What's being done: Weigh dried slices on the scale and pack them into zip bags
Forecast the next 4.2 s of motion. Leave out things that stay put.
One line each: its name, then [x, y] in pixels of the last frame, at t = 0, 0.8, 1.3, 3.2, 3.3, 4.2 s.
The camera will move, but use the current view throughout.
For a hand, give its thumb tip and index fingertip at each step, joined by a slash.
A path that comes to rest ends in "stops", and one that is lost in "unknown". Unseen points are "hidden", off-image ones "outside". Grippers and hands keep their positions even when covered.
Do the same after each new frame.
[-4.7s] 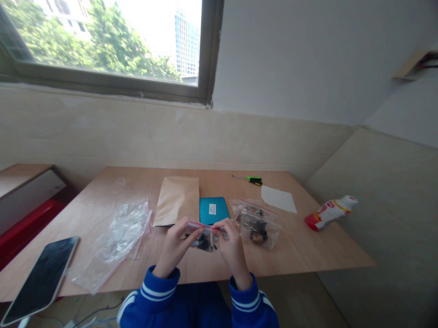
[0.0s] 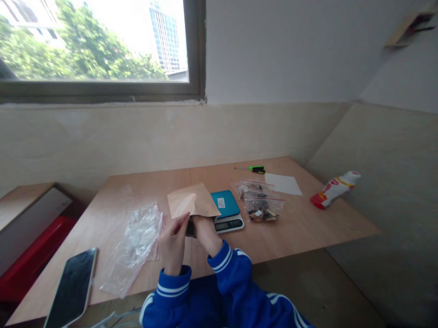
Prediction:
left hand: [187, 221]/[188, 214] [187, 214]/[187, 211] [184, 216]/[184, 212] [186, 224]/[187, 221] [187, 224]/[187, 221] [179, 217]/[179, 214]
right hand: [192, 216]/[184, 211] [227, 201]/[223, 192] [229, 197]/[225, 191] [181, 216]/[178, 208] unknown

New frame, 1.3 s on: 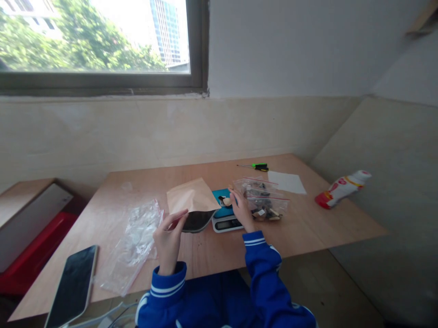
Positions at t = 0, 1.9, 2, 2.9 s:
left hand: [185, 215]/[185, 211] [187, 224]/[188, 220] [188, 224]/[188, 220] [179, 217]/[179, 213]
right hand: [231, 195]/[227, 189] [182, 214]/[179, 206] unknown

